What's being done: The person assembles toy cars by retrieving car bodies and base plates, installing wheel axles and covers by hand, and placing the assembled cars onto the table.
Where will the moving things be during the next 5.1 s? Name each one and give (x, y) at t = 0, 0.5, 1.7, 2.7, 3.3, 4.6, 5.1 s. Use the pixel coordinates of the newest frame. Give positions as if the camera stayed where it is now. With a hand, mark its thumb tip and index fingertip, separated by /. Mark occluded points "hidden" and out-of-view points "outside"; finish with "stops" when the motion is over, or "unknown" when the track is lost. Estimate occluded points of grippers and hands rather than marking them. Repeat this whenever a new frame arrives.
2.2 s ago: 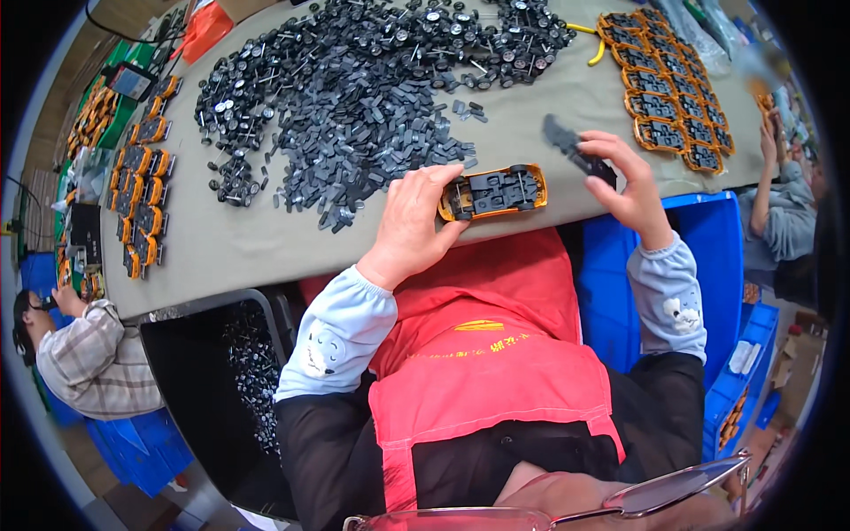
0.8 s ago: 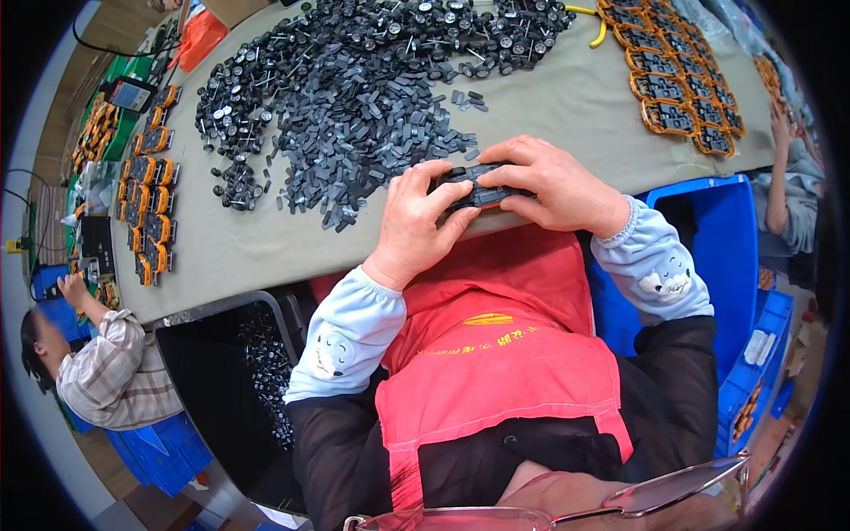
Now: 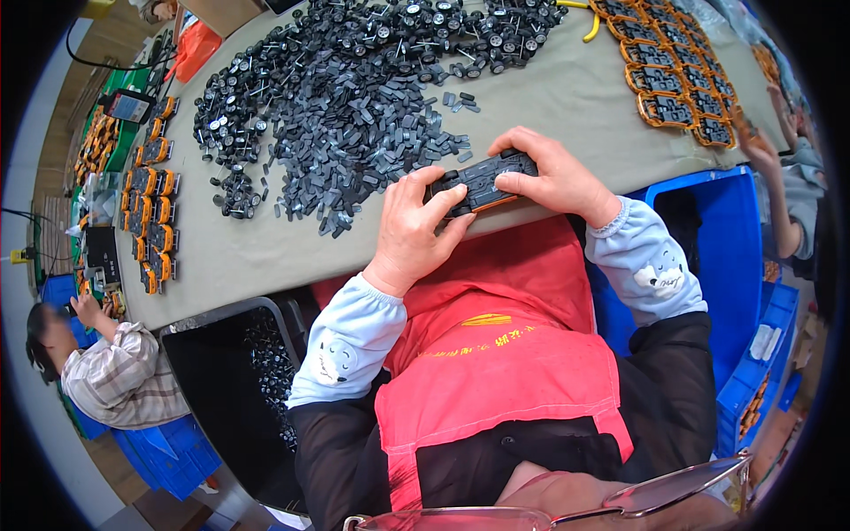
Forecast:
orange toy car body: (483, 186) (494, 187) (493, 162) (186, 308) (151, 279) stops
black car base plate: (482, 182) (492, 184) (489, 167) (188, 296) hidden hidden hidden
orange toy car body: hidden (678, 141) (678, 141) (678, 141) (678, 141) (552, 139) (542, 144)
left hand: (466, 220)/(461, 191) (469, 207)/(460, 175) (455, 162)/(445, 136) (182, 303)/(190, 301) (150, 290)/(154, 289) (456, 174)/(458, 166) (455, 174)/(469, 165)
right hand: (501, 185)/(495, 152) (522, 170)/(515, 160) (510, 164)/(503, 157) (506, 151)/(505, 154) (532, 158)/(527, 151) (552, 167)/(545, 123) (550, 171)/(533, 129)

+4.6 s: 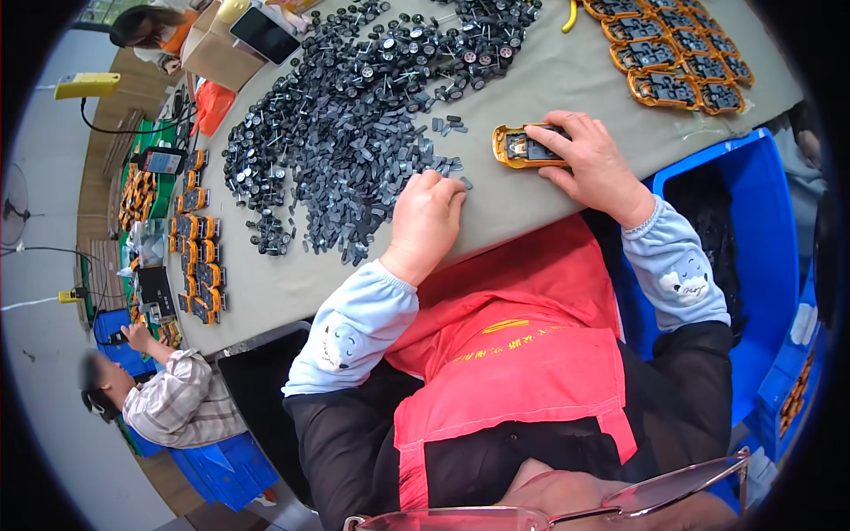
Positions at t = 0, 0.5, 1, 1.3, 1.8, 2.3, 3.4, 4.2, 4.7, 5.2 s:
orange toy car body: (538, 146) (530, 152) (534, 163) (531, 169) (521, 194) (530, 182) stops
axle with black wheels: hidden hidden hidden hidden hidden hidden (591, 137) (587, 142) (559, 168) hidden
axle with black wheels: hidden hidden hidden hidden hidden hidden (269, 172) (486, 202) (497, 197) (494, 199)
left hand: (459, 194)/(459, 186) (457, 194)/(469, 183) (476, 186)/(490, 178) (474, 196)/(491, 189) (464, 228)/(483, 216) (415, 254)/(413, 249) (287, 173)/(277, 170) (491, 222)/(487, 191) (502, 217)/(497, 170) (503, 220)/(491, 182)
right hand: (551, 172)/(534, 129) (551, 176)/(522, 138) (550, 181)/(518, 153) (548, 185)/(517, 163) (544, 213)/(510, 190) (496, 27)/(486, 12) (603, 138)/(587, 108) (605, 165)/(585, 130) (577, 184)/(547, 140) (563, 197)/(519, 166)

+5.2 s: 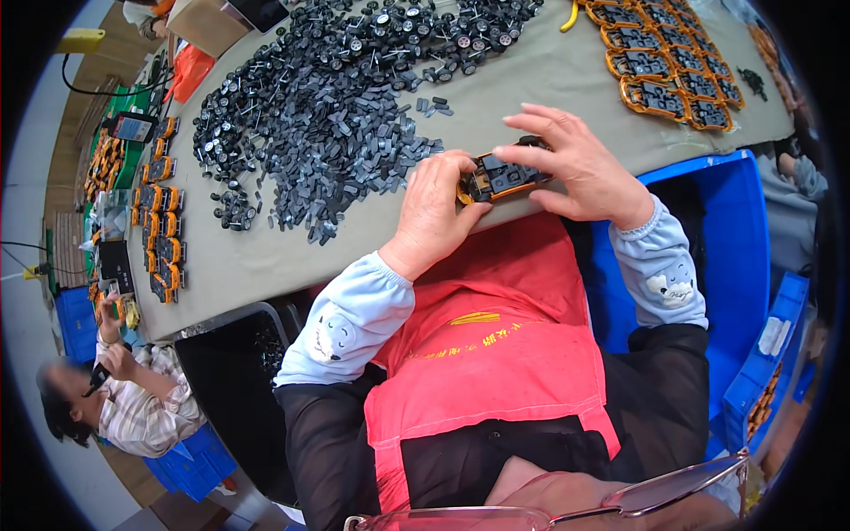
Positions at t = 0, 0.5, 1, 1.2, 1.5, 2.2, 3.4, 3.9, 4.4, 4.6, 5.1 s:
orange toy car body: (506, 173) (492, 177) (500, 179) (502, 186) (496, 178) (493, 157) (515, 159) (501, 176) stops
axle with black wheels: (474, 185) (468, 186) (476, 191) (474, 189) (471, 185) (461, 169) (490, 163) (483, 180) (478, 180) (476, 180) (471, 181)
left hand: (481, 207)/(474, 167) (461, 213)/(465, 186) (446, 218)/(459, 207) (447, 227)/(460, 217) (424, 211)/(435, 200) (419, 209)/(422, 203) (444, 199)/(447, 192) (452, 194)/(466, 184) (449, 198)/(465, 190) (442, 202)/(460, 194) (476, 206)/(477, 149)
right hand: (545, 190)/(505, 154) (517, 191)/(484, 182) (517, 195)/(486, 188) (518, 202)/(487, 196) (517, 192)/(487, 188) (519, 172)/(481, 167) (534, 179)/(503, 165) (523, 191)/(495, 184) (527, 189)/(496, 184) (520, 192)/(492, 186) (529, 187)/(495, 150)

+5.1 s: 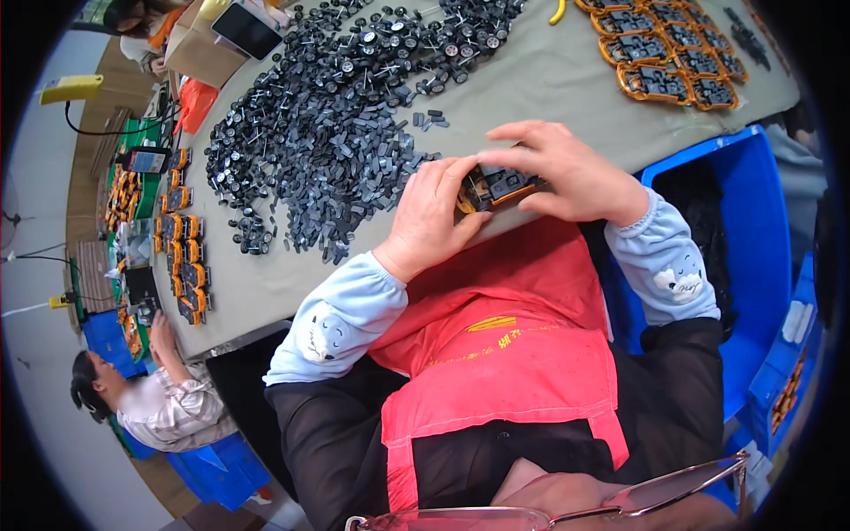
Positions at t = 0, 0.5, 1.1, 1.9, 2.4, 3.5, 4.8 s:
orange toy car body: (502, 183) (478, 176) (474, 172) (484, 187) (482, 189) (475, 190) (503, 172)
black car base plate: hidden hidden hidden (572, 147) (491, 178) (487, 182) (506, 173)
axle with black wheels: hidden (486, 164) (481, 157) (517, 169) hidden hidden hidden
axle with black wheels: (474, 191) (437, 191) (436, 186) (458, 192) hidden hidden hidden
left hand: (482, 216)/(476, 159) (443, 211)/(436, 164) (435, 209)/(427, 161) (481, 212)/(463, 160) (469, 213)/(449, 153) (472, 213)/(450, 154) (485, 195)/(492, 164)
right hand: (532, 193)/(493, 159) (736, 217)/(738, 202) (696, 271)/(701, 267) (592, 186)/(591, 147) (525, 190)/(498, 161) (520, 198)/(492, 169) (520, 207)/(516, 149)

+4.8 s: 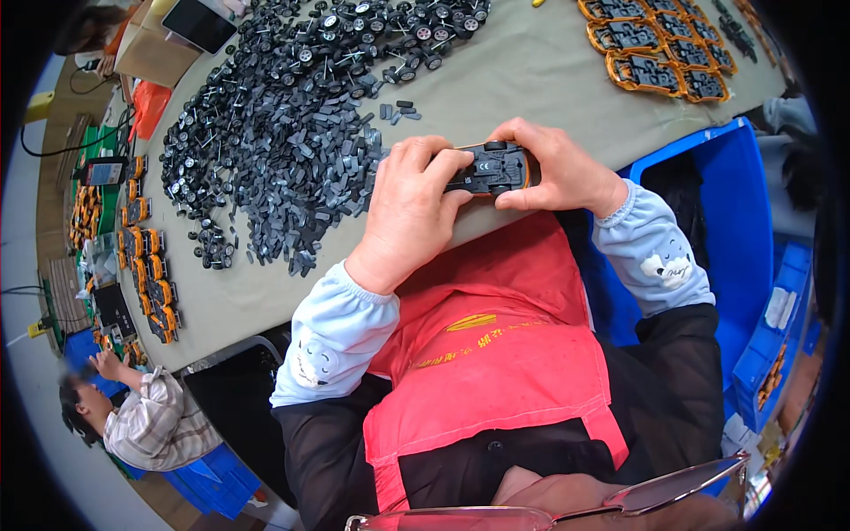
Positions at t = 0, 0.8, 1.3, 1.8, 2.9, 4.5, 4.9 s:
orange toy car body: (483, 171) (447, 181) (202, 349) (215, 338) (170, 323) stops
black car base plate: (483, 169) (449, 185) (195, 352) (206, 341) hidden hidden hidden
orange toy car body: (645, 73) (645, 73) (645, 73) (645, 73) (645, 73) (522, 165) (523, 164)
orange toy car body: (612, 9) hidden hidden hidden (608, 10) (473, 50) (473, 50)
left hand: (460, 194)/(467, 160) (455, 187)/(456, 167) (191, 352)/(198, 341) (201, 346)/(206, 338) (198, 320)/(187, 314) (517, 230)/(507, 186) (516, 230)/(508, 183)
right hand: (500, 204)/(493, 142) (497, 183)/(479, 155) (526, 129)/(515, 122) (533, 124)/(526, 121) (620, 28)/(622, 2) outside outside

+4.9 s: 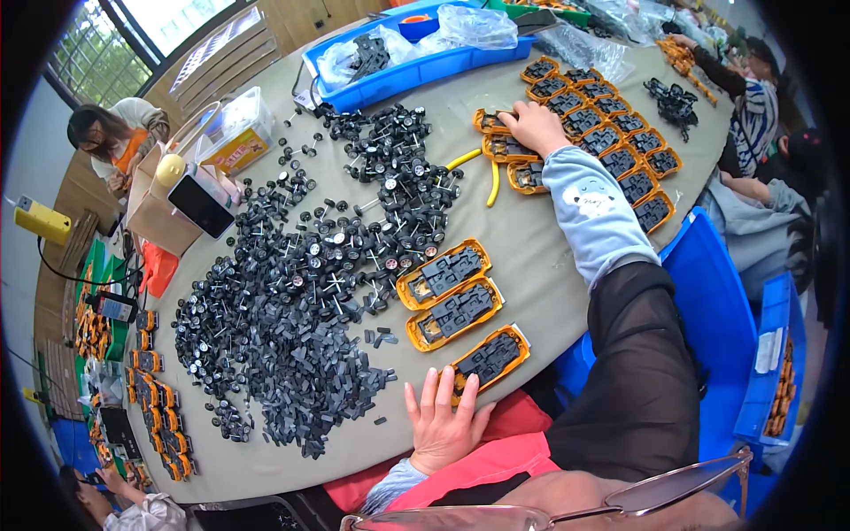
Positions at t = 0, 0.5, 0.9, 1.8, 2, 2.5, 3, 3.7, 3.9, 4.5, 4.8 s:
yellow-handled pliers: (483, 165) (483, 165) (448, 166) (457, 133) stops
orange toy car body: (487, 362) (488, 359) (495, 359) (484, 352) (479, 354) (475, 361) (473, 375) stops
orange toy car body: (510, 147) (516, 189) (506, 200) (483, 227) (477, 243) (480, 252) stops
orange toy car body: (502, 122) (512, 131) (521, 140) (506, 200) (500, 213) (513, 229) stops
left hand: (490, 410)/(476, 379) (490, 408)/(478, 377) (495, 407)/(484, 376) (485, 398)/(474, 371) (479, 399)/(472, 376) (464, 399)/(451, 379) (429, 418)/(422, 406) (443, 445)/(436, 437) (455, 434)/(449, 425) (431, 430)/(436, 427) (433, 426)/(435, 423)
right hand: (506, 117)/(521, 111) (482, 147)/(480, 144) (455, 154)/(450, 151) (498, 218)/(497, 199) (490, 230)/(489, 210) (535, 175)/(522, 172) (528, 161)/(521, 162) (541, 158)/(536, 152) (568, 138)/(558, 135) (529, 180)/(519, 181) (541, 196)/(528, 193)

